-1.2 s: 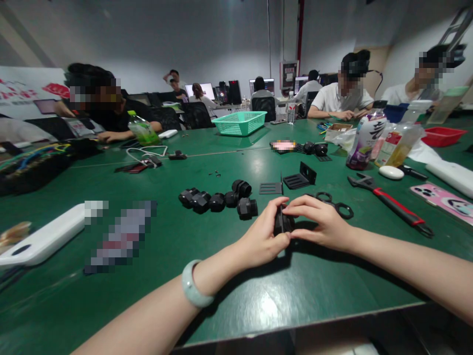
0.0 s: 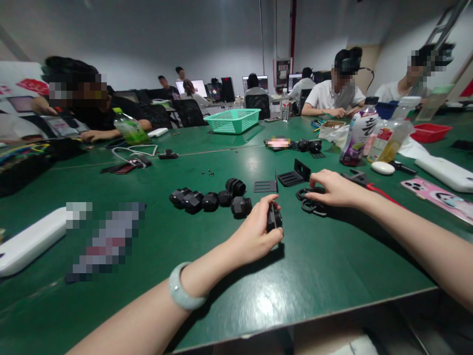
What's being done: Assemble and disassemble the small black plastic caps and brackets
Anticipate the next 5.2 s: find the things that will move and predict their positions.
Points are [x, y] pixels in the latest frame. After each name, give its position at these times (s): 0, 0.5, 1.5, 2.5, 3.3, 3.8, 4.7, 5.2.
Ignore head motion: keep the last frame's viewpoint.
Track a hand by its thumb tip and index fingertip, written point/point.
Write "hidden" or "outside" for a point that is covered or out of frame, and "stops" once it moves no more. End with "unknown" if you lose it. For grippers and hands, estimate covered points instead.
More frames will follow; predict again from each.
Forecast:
black L-shaped bracket: [275, 215] [275, 215] [275, 210] [278, 212] [279, 211] [269, 207] [277, 210] [281, 213]
black plastic lock nut: hidden [336, 198] [291, 217] [286, 220] [292, 219] [336, 196] [341, 203] [341, 203]
black plastic lock nut: [309, 206] [309, 206] [309, 206] [309, 206] [309, 206] [309, 206] [304, 211] [292, 220]
left hand: [279, 230]/[281, 199] [279, 230]/[281, 198] [283, 227]/[282, 194] [287, 231]/[284, 197] [287, 231]/[286, 197] [278, 220]/[276, 193] [284, 229]/[284, 195] [290, 234]/[288, 198]
right hand: [310, 196]/[314, 190] [338, 214]/[329, 202] [294, 236]/[292, 208] [295, 234]/[284, 212] [300, 230]/[291, 211] [338, 205]/[334, 196] [311, 220]/[294, 214] [298, 236]/[290, 213]

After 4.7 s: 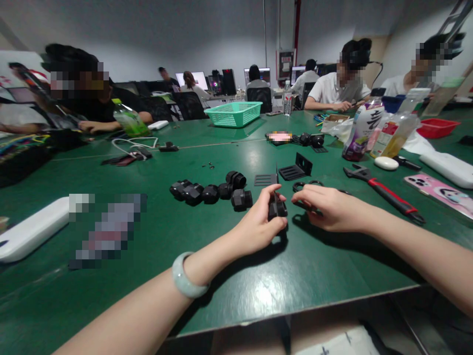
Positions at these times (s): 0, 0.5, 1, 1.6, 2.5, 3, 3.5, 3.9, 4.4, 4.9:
black plastic cable gland: [275, 209] [279, 212] [280, 213] [278, 213] [282, 221] stops
black L-shaped bracket: [276, 202] [281, 206] [282, 207] [281, 208] [286, 216] stops
black plastic lock nut: [304, 202] [292, 212] [289, 213] [286, 213] [289, 220] stops
left hand: [283, 222]/[284, 188] [289, 226]/[288, 191] [290, 228]/[289, 192] [289, 226]/[288, 191] [290, 237]/[293, 198] stops
right hand: [311, 214]/[293, 207] [297, 228]/[290, 206] [295, 232]/[286, 208] [296, 226]/[284, 206] [291, 224]/[291, 219] [290, 212]/[298, 223] [292, 204]/[298, 216] [301, 233]/[293, 217] [295, 226]/[291, 218] [293, 213]/[296, 219]

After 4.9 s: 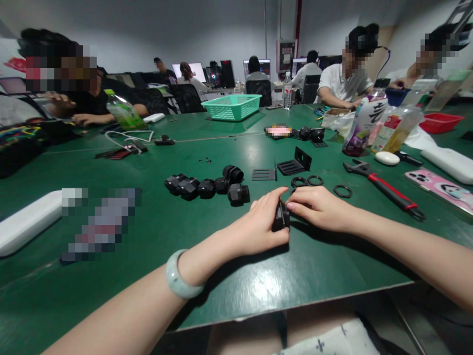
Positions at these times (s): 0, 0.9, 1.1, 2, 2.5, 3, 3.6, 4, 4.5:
right hand: [290, 208]/[293, 214] [297, 199]/[285, 206] [306, 196]/[290, 202] [305, 199]/[291, 205] [304, 203]/[285, 207] [310, 210]/[291, 215] [299, 205]/[288, 211] [298, 206]/[291, 213] [307, 219]/[292, 219]

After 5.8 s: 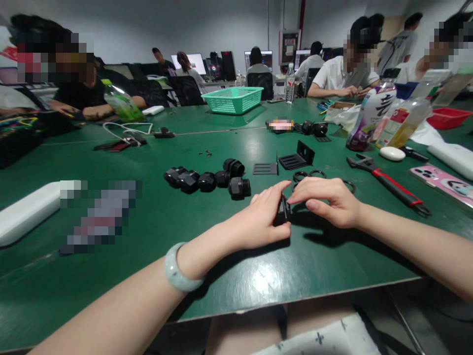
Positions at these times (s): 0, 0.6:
right hand: [309, 210]/[292, 209] [297, 202]/[292, 207]

